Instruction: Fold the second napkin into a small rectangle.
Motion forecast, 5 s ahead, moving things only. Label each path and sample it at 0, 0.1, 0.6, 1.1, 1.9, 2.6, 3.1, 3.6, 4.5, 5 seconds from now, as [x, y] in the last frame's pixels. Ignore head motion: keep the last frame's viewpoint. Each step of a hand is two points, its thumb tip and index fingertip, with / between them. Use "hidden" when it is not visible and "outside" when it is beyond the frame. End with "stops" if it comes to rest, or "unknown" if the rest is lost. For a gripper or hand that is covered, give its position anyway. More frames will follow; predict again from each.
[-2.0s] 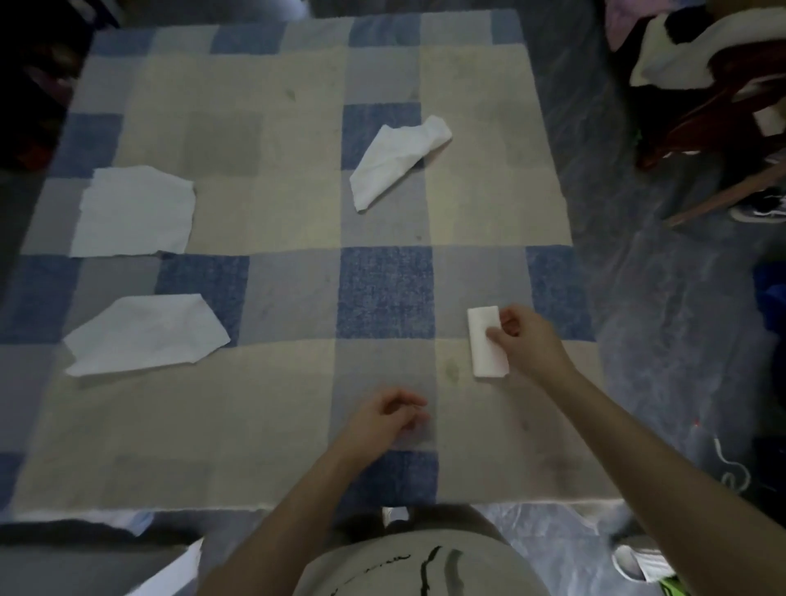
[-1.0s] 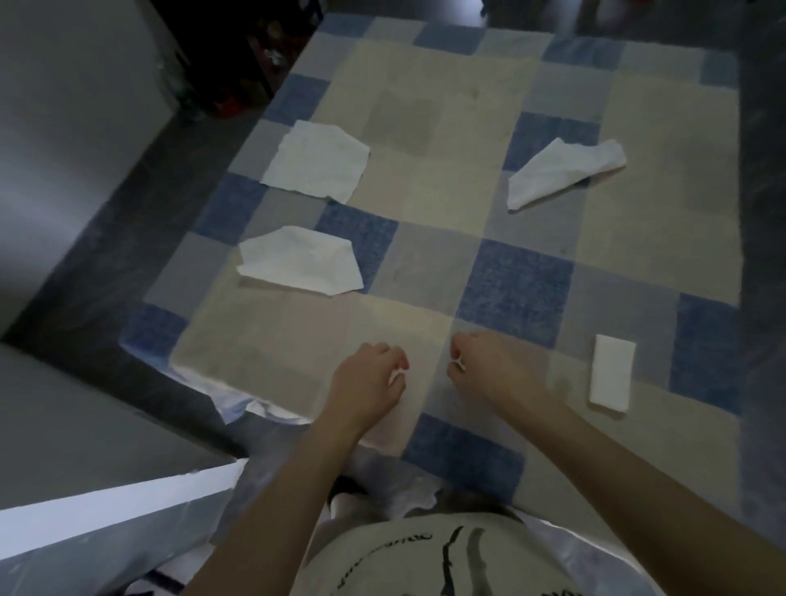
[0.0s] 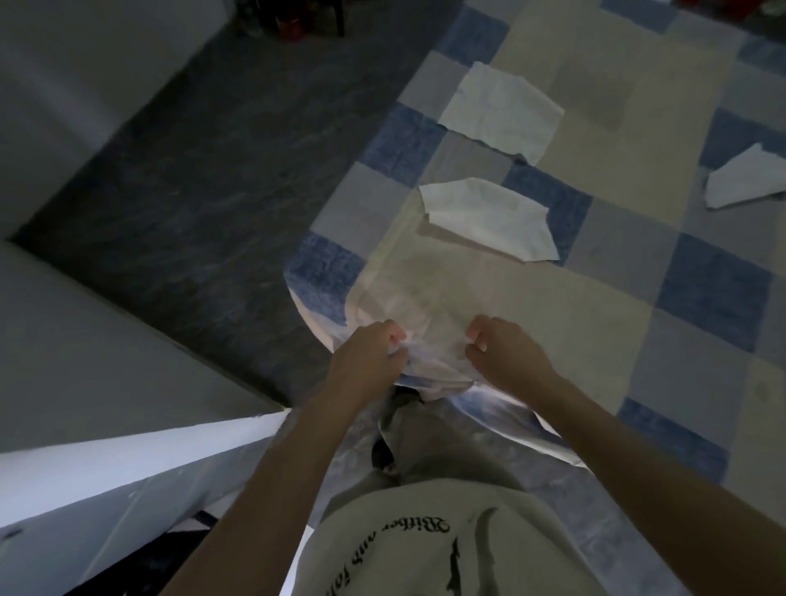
white paper napkin: [489, 219] [489, 219] [483, 214] [468, 206] [477, 276] [470, 219] [457, 221] [461, 218] [485, 114] [456, 237]
left hand: [404, 349]/[399, 343] [408, 336]/[405, 329] [445, 265]/[449, 265] [467, 228]/[465, 213] [455, 274]/[452, 259] [436, 162]/[431, 143] [413, 185]/[414, 179] [418, 212]/[415, 198] [429, 74]/[431, 61] [397, 255]/[405, 243]
right hand: [471, 341]/[472, 332] [487, 317]/[486, 305] [518, 248]/[521, 247] [495, 204]/[498, 229] [509, 265]/[522, 279] [534, 203]/[541, 197] [504, 252]/[507, 236] [498, 261]/[514, 230] [556, 87]/[563, 76] [507, 282]/[507, 280]

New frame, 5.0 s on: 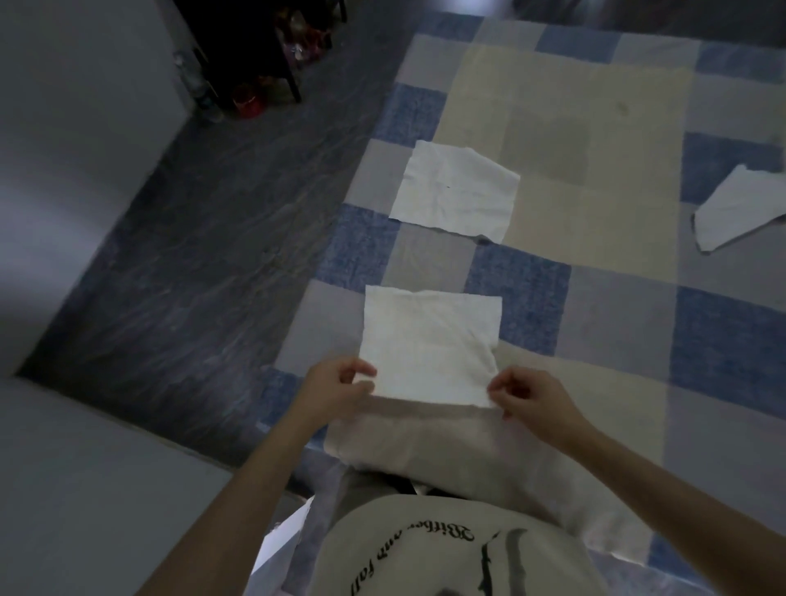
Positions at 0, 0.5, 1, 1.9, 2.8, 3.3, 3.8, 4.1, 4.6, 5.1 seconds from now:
white paper napkin: [430, 347] [438, 356] [438, 356] [438, 356] [432, 355] [431, 374] [428, 391] [426, 396] [428, 405] [428, 405]
left hand: [369, 386]/[374, 376] [413, 358]/[419, 341] [430, 351]/[430, 316] [401, 313]/[397, 288] [368, 302]/[369, 303] [354, 346]/[356, 345] [366, 401]/[362, 404] [358, 411]/[361, 411] [430, 382]/[433, 356] [410, 383]/[405, 341]
right hand: [494, 396]/[493, 397] [477, 347]/[475, 329] [491, 362]/[506, 323] [482, 338]/[495, 305] [487, 315]/[489, 300] [497, 350]/[496, 347] [500, 419]/[499, 412] [502, 419]/[498, 410] [435, 374]/[437, 345] [473, 381]/[503, 348]

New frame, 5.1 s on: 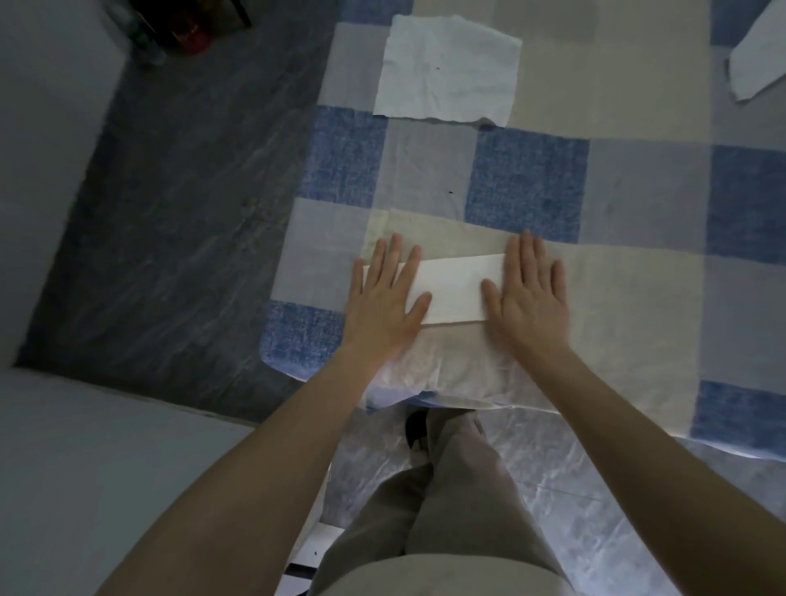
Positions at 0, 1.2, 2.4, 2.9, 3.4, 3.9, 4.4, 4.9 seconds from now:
white paper napkin: [450, 290] [450, 290] [450, 290] [450, 290] [450, 290] [473, 294] [510, 274] [604, 241]
left hand: [423, 293]/[411, 249] [378, 290]/[359, 250] [417, 308]/[395, 261] [430, 313]/[398, 256] [434, 314]/[399, 255] [439, 314]/[398, 255] [456, 303]/[425, 260] [506, 300]/[502, 302]
right hand: [491, 279]/[521, 240] [488, 280]/[506, 239] [488, 280]/[505, 238] [511, 281]/[525, 241] [513, 278]/[526, 252] [497, 275]/[506, 273] [501, 257]/[498, 253] [542, 181]/[545, 188]

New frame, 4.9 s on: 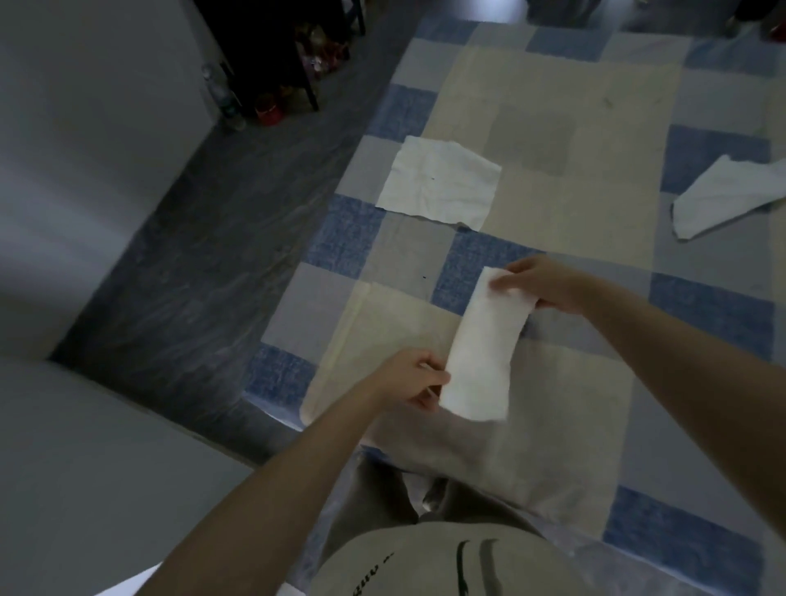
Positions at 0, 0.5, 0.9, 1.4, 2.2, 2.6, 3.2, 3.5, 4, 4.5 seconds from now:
white paper napkin: [486, 345] [487, 332] [478, 355] [477, 349] [494, 363] stops
left hand: [447, 378]/[444, 379] [447, 351]/[461, 341] [452, 326]/[470, 329] [453, 343]/[448, 334] [450, 377]/[470, 357] [442, 391]/[463, 356] [488, 366]/[495, 325] [478, 378]/[483, 342] [456, 393]/[465, 343] [454, 382]/[465, 341]
right hand: [490, 284]/[493, 289] [498, 275]/[504, 285] [480, 330]/[484, 328] [451, 398]/[449, 392] [478, 396]/[473, 358] [437, 376]/[453, 336] [484, 379]/[502, 342] [484, 380]/[502, 344] [445, 373]/[462, 331] [455, 380]/[472, 346]

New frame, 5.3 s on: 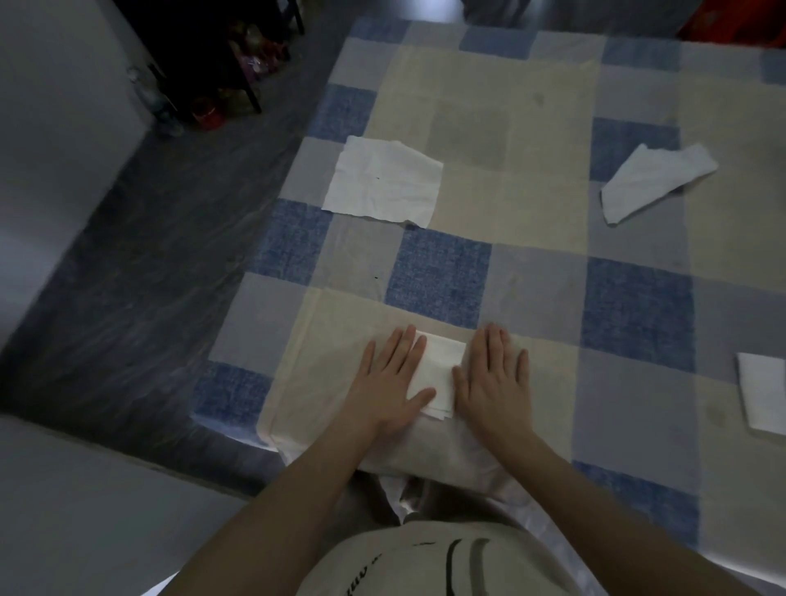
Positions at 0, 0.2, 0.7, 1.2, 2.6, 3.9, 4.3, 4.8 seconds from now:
white paper napkin: [436, 372] [436, 372] [436, 382] [432, 383] [437, 394] hidden [433, 388] [429, 388]
left hand: [430, 388]/[417, 335] [429, 386]/[419, 335] [413, 354]/[421, 319] [411, 354]/[419, 336] [416, 404]/[437, 378] [415, 413]/[427, 368] [420, 398]/[426, 359] [409, 409]/[420, 363]
right hand: [461, 366]/[486, 330] [435, 376]/[446, 337] [439, 367]/[451, 336] [437, 370]/[446, 348] [456, 387]/[446, 381] [404, 404]/[416, 358] [446, 402]/[457, 364] [413, 406]/[417, 361]

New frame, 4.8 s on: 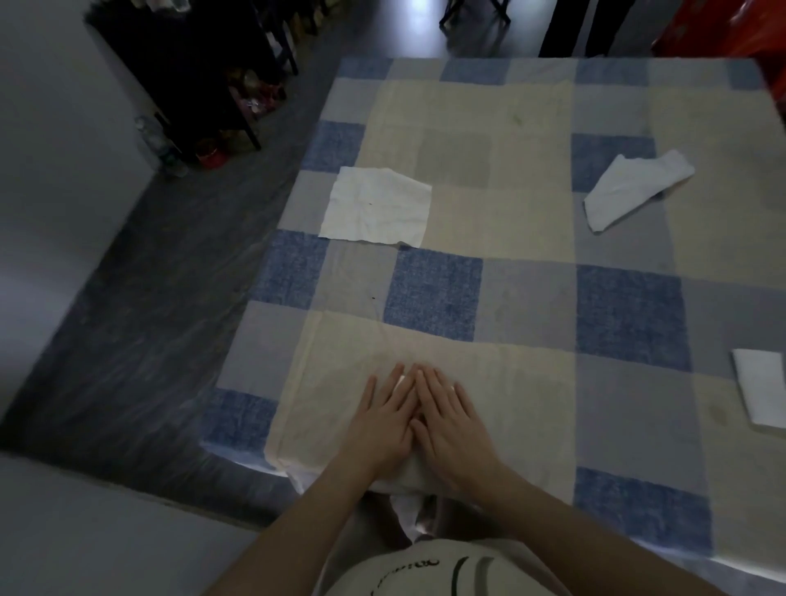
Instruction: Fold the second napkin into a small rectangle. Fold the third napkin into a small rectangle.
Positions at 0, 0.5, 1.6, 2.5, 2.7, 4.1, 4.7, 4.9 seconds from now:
white paper napkin: [430, 403] [425, 403] [435, 476] outside outside hidden [768, 465] [768, 465]
left hand: [412, 424]/[421, 379] [413, 404]/[410, 383] [416, 466]/[416, 474] outside outside [748, 439]/[749, 418] outside outside
right hand: [416, 421]/[417, 376] [437, 411]/[448, 378] [460, 474]/[463, 477] outside outside outside outside outside

